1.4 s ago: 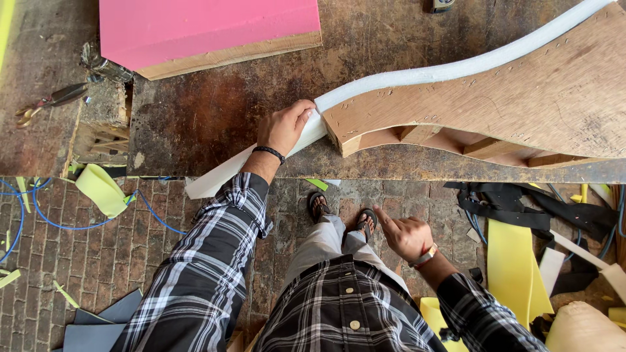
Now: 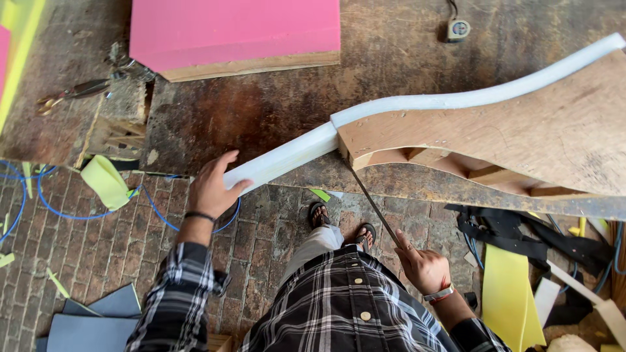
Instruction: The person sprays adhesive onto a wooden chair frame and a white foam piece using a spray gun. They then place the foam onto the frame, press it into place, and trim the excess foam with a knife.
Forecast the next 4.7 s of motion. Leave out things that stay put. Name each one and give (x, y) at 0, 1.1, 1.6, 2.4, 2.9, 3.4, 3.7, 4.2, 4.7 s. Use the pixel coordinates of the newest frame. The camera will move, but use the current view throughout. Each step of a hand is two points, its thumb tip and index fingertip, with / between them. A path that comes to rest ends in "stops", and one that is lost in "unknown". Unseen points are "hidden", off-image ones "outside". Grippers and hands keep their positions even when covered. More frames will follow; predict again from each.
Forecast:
curved wooden chair frame with white foam edge: (509, 132) (509, 132) (509, 132) (509, 132) (509, 132) (509, 132) (509, 132) (509, 132) (504, 169)
rectangular white foam offcut: (282, 158) (218, 159) (278, 143) outside outside outside outside hidden hidden
long metal knife blade: (377, 208) (319, 168) (373, 250) outside outside outside outside (447, 306) (439, 255)
left hand: (249, 177)/(235, 152) (167, 185)/(180, 182) (236, 192)/(250, 183) outside/(381, 345) outside (366, 348)/(372, 339) (369, 315)/(377, 304) (328, 203)/(330, 172) (359, 199)/(339, 145)
right hand: (397, 251)/(399, 232) (331, 203)/(338, 205) (348, 292)/(352, 285) outside outside outside outside (400, 313)/(398, 308) (379, 270)/(377, 266)

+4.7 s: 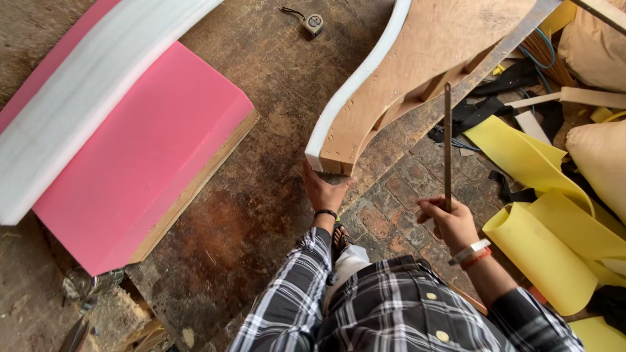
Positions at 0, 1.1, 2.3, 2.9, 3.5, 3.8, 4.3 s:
curved wooden chair frame with white foam edge: (421, 59) (429, 41) (366, 98) (373, 106) (359, 72) (349, 91) (340, 54)
long metal knife blade: (448, 152) (447, 155) outside outside outside outside outside
left hand: (356, 178)/(302, 159) (357, 160)/(310, 145) (358, 64)/(335, 62) (382, 52)/(346, 46) (338, 135)/(318, 144) (327, 131)/(319, 138) (330, 111)/(324, 115)
right hand: (425, 205)/(421, 205) (427, 208)/(422, 209) (415, 32)/(412, 47) (433, 46)/(426, 62) (409, 34)/(403, 45) (379, 7)/(371, 14) outside

